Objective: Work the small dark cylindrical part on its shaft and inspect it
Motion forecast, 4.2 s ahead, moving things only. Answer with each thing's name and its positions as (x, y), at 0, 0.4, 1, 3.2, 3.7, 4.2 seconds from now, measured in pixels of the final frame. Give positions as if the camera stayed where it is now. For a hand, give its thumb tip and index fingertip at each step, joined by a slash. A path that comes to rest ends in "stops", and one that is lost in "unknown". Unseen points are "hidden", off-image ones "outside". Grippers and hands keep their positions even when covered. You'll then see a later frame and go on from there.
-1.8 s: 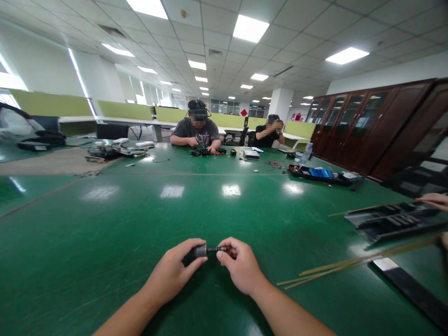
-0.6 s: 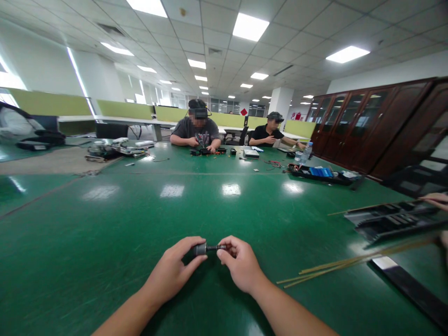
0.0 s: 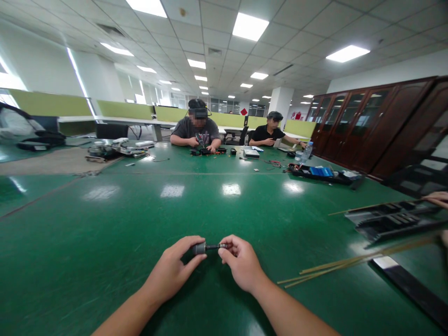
small metal ring: (224, 245) (224, 245) (225, 246) hidden hidden (216, 263)
right hand: (221, 251)/(220, 248) (222, 250)/(220, 248) (222, 249)/(220, 247) (238, 231)/(231, 246) (233, 235)/(228, 249) (218, 262)/(212, 271)

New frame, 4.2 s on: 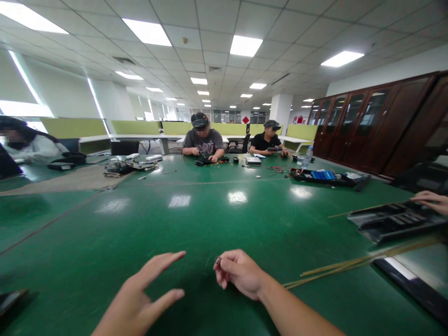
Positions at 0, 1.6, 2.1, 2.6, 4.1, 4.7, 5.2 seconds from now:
dark cylindrical part with shaft: hidden hidden hidden (141, 262) (206, 257) stops
right hand: (220, 260)/(215, 269) (219, 260)/(213, 266) (217, 264)/(213, 268) (217, 264)/(213, 262) (216, 262)/(212, 253) stops

